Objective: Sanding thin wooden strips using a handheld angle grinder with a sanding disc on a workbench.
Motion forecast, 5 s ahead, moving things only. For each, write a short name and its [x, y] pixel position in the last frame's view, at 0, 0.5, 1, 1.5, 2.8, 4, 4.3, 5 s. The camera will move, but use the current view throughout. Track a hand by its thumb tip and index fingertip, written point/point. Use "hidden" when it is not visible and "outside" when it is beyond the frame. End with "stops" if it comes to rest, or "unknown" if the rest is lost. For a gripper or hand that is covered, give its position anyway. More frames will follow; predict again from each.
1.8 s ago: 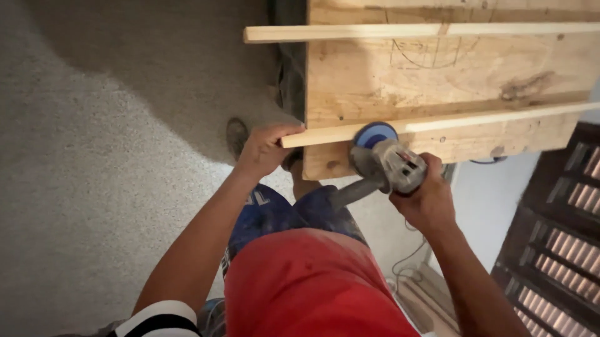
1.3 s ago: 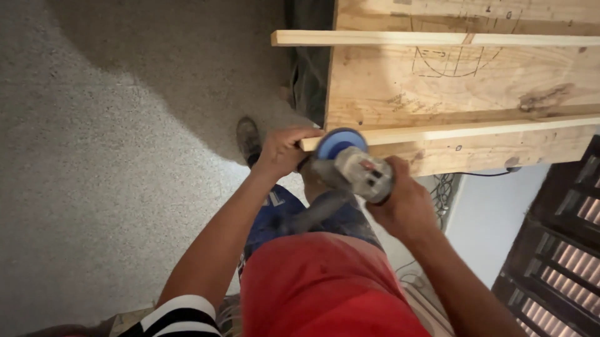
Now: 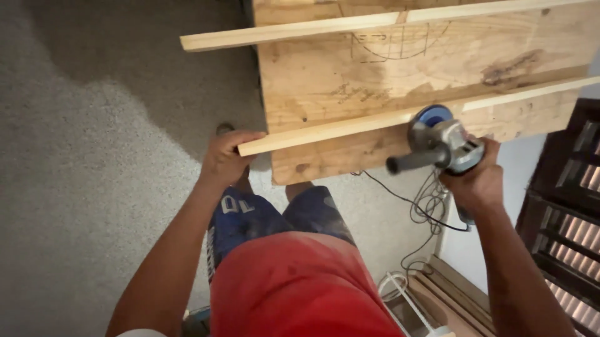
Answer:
angle grinder with blue sanding disc: [450, 145] [417, 184] [416, 213] [454, 206] [408, 205] [389, 197] [399, 196] [399, 201]
long thin wooden strip: [429, 112] [426, 109] [415, 101] [410, 94] [423, 97] stops
left hand: [259, 151]/[262, 133] [269, 167]/[258, 127] [279, 158]/[264, 122] [277, 147]/[268, 136] [400, 253]/[387, 220] [391, 248]/[374, 221] [405, 246]/[383, 220] [407, 257]/[384, 231]
right hand: [440, 175]/[478, 143] [411, 215]/[442, 190] [403, 239]/[437, 221] [442, 226]/[464, 209] [386, 227]/[408, 204] [386, 220]/[396, 183] [406, 221]/[403, 181] [409, 226]/[402, 189]

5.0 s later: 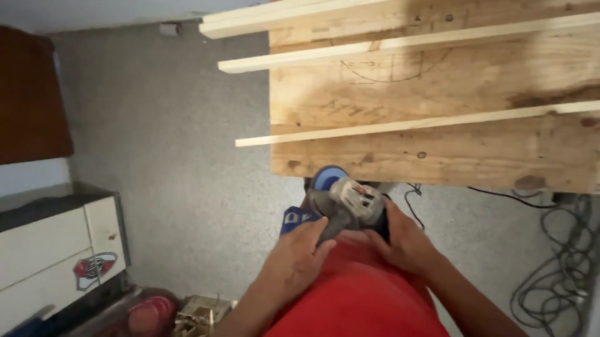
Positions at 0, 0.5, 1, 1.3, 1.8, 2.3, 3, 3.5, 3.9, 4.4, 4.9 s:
angle grinder with blue sanding disc: [352, 198] [357, 192] [385, 157] [393, 157] [393, 148] [373, 159] [311, 178] [295, 172] [286, 165] [302, 162] [331, 157]
long thin wooden strip: [424, 123] [424, 123] [424, 123] [424, 123] [424, 123] [424, 123] [439, 123] [474, 138] [466, 137] stops
left hand: [331, 243]/[325, 219] [337, 223]/[332, 203] [396, 200]/[378, 154] [398, 187]/[384, 150] [395, 182]/[387, 144] [360, 198]/[355, 166] [248, 148]/[250, 131] [283, 142]/[291, 128] [275, 136]/[280, 133] [279, 143]/[287, 129] [279, 142]/[288, 129]
right hand: [366, 230]/[373, 197] [361, 228]/[374, 190] [368, 204]/[386, 186] [374, 206]/[389, 185] [375, 202]/[391, 179] [366, 205]/[387, 171] [301, 202]/[336, 191] [290, 196]/[310, 185] [284, 190]/[301, 178] [296, 190]/[317, 175] [325, 190]/[343, 177]

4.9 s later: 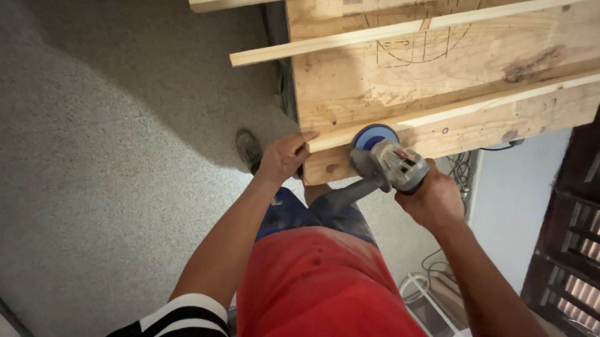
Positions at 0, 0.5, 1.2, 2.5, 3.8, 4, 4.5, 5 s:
angle grinder with blue sanding disc: [394, 162] [387, 166] [377, 167] [497, 135] [476, 138] [485, 134] outside [500, 133]
long thin wooden strip: [456, 110] [460, 108] [458, 107] [452, 110] [455, 106] [461, 105] [471, 102] [460, 112]
left hand: [311, 152]/[318, 135] [309, 151]/[316, 133] [310, 152]/[312, 136] [308, 152]/[306, 138] [308, 156]/[309, 137] [306, 157]/[306, 138] [314, 161]/[290, 128] [429, 121]/[423, 110]
right hand: [398, 197]/[418, 181] [396, 196]/[412, 179] [393, 196]/[405, 175] [487, 166]/[511, 149] [498, 157]/[500, 146] [505, 154]/[509, 143] [589, 157]/outside [509, 157]/[525, 138]

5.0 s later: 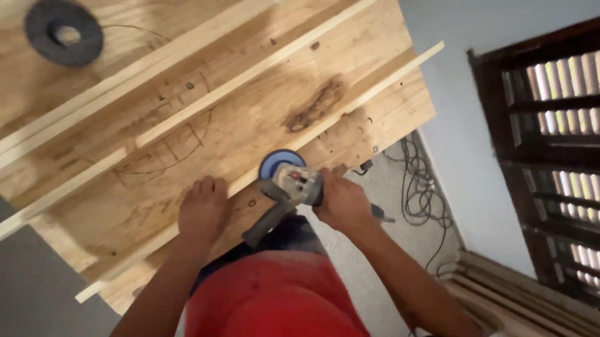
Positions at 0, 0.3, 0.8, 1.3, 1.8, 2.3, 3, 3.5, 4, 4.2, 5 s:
angle grinder with blue sanding disc: [295, 183] [340, 148] [315, 167] [383, 114] [330, 154] [440, 75] [414, 88] [440, 72] [460, 83] [442, 108] [467, 95]
long thin wooden strip: [258, 174] [265, 164] [261, 165] [263, 167] [261, 169] [258, 175] [253, 177] [251, 177] [260, 167] [295, 138] [295, 138]
left hand: [230, 195]/[217, 189] [237, 196]/[220, 190] [235, 198]/[220, 192] [234, 199]/[219, 193] [234, 198]/[219, 193] [228, 209]/[217, 196] [219, 209]/[210, 198] [221, 206]/[211, 196] [252, 196]/[222, 183] [393, 151]/[359, 127] [486, 96]/[468, 88]
right hand: [315, 204]/[325, 176] [360, 172]/[369, 148] [342, 183]/[344, 164] [391, 139]/[405, 121] [360, 163]/[360, 147] [449, 100]/[456, 77] [427, 98]/[435, 92] [449, 90]/[456, 75] [463, 105]/[470, 86] [449, 133]/[452, 114] [475, 115]/[472, 115]

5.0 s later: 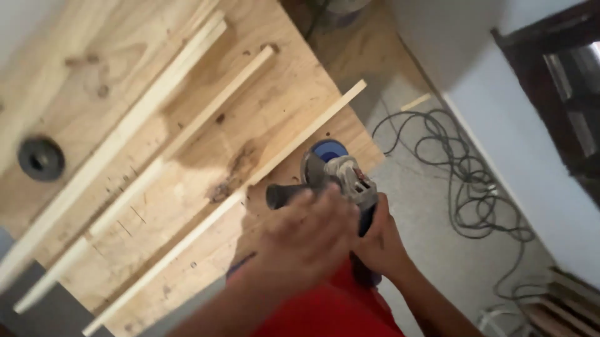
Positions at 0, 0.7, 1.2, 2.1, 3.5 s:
angle grinder with blue sanding disc: [349, 182] [345, 177] [328, 169] [393, 94] [307, 167]
long thin wooden strip: [217, 214] [217, 214] [217, 214] [220, 216] [202, 221]
left hand: [333, 205]/[321, 190] [337, 208]/[334, 204] [234, 224]/[205, 204] [236, 214]/[223, 210] [217, 216]/[213, 201]
right hand: [348, 214]/[363, 203] [337, 222]/[357, 203] [337, 208]/[352, 179] [398, 141]/[413, 97] [323, 206]/[332, 174]

